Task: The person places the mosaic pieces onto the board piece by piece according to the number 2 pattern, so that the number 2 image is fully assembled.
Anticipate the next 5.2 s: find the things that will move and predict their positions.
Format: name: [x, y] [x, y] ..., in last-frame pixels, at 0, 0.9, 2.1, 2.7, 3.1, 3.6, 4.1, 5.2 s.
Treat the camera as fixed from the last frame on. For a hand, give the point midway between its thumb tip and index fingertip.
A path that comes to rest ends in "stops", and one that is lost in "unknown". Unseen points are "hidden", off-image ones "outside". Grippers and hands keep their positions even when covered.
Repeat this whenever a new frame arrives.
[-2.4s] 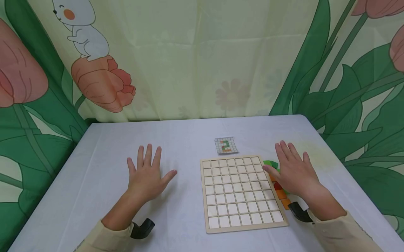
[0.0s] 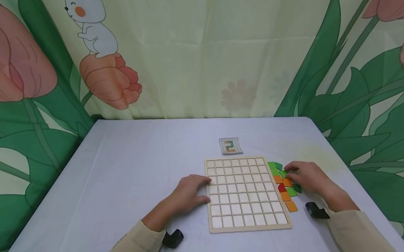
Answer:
light green square tile: [283, 174] [284, 173] [275, 166] [252, 165] [242, 166] [232, 168] [230, 170] [229, 170]
right hand: [289, 175] [290, 174] [279, 168] [256, 166] [246, 165] [236, 167] [234, 170] [243, 163]

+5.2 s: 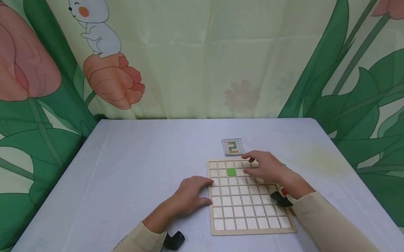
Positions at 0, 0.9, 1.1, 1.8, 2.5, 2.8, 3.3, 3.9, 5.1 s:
light green square tile: [275, 166] [275, 166] [275, 166] [275, 166] [275, 165] [275, 164] [276, 163] [268, 163] [246, 168]
right hand: [246, 165] [281, 164] [282, 164] [282, 164] [279, 164] [279, 164] [281, 163] [273, 162] [251, 167]

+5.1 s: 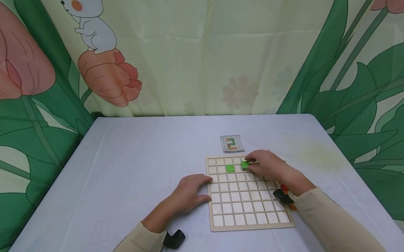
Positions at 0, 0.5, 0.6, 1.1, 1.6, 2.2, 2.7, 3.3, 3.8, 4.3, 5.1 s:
right hand: [249, 164] [246, 167] [245, 166] [244, 167] [243, 167] [242, 165] [255, 158] [274, 158] [283, 161] stops

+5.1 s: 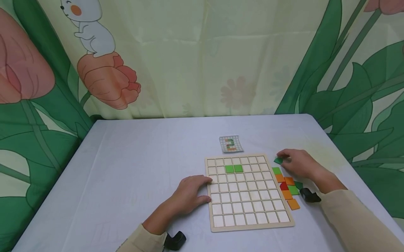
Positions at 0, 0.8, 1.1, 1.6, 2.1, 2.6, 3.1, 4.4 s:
dark green quarter-circle tile: [278, 160] [278, 159] [278, 159] [272, 159] [261, 160] [254, 160] [250, 162] [247, 166]
right hand: [283, 161] [279, 162] [279, 161] [273, 160] [263, 161] [254, 162] [251, 163] [248, 168]

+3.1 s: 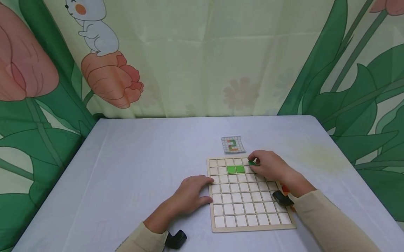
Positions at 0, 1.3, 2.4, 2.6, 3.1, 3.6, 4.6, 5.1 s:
right hand: [253, 164] [250, 168] [251, 164] [255, 161] [268, 161] [279, 166] [282, 167] [282, 169]

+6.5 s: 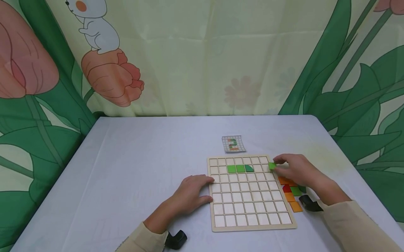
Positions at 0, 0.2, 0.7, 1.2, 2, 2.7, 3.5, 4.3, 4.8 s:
light green square tile: [273, 166] [269, 168] [262, 172] [258, 174] [255, 175] [251, 175] stops
right hand: [276, 166] [273, 168] [265, 173] [261, 175] stops

